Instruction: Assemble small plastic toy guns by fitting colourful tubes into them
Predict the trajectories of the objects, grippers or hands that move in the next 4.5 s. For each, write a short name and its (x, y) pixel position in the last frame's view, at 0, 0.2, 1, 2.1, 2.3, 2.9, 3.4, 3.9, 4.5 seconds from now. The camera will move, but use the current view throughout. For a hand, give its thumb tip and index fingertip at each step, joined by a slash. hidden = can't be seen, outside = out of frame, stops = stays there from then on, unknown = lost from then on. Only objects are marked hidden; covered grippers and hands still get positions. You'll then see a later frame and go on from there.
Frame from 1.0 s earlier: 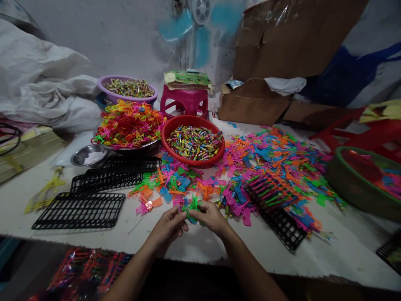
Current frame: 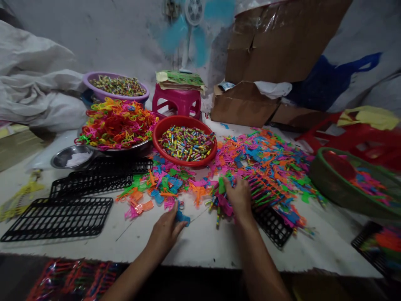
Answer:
blue toy gun: (182, 217) (182, 217) (174, 219) (189, 215) (188, 212) (194, 220) (191, 223) (187, 219) (188, 216)
orange toy gun: (198, 192) (198, 192) (186, 215) (200, 204) (199, 203) (198, 209) (197, 211) (189, 210) (205, 207)
pink toy gun: hidden hidden hidden (178, 208) (179, 204) (188, 214) (185, 213) (175, 215) (177, 219)
left hand: (186, 224)/(184, 205) (185, 225)/(188, 210) (177, 223)/(172, 214) (174, 197)/(179, 194) (177, 202)/(183, 199) (188, 228)/(187, 214) (186, 228)/(184, 213) (177, 218)/(176, 213) (176, 221)/(178, 215)
right hand: (222, 178)/(226, 183) (207, 185)/(211, 179) (187, 218)/(193, 216) (191, 213)/(189, 210) (190, 210)/(187, 205) (193, 216)/(189, 215) (189, 217)/(184, 214) (189, 214)/(190, 222) (194, 210)/(196, 219)

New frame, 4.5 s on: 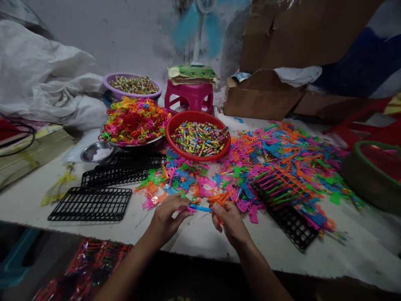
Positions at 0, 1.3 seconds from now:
blue toy gun: (201, 208) (204, 224)
orange toy gun: (219, 200) (238, 222)
pink toy gun: (190, 210) (197, 228)
left hand: (189, 212)/(191, 206) (188, 232)/(194, 231)
right hand: (208, 203)/(209, 212) (210, 223)/(207, 224)

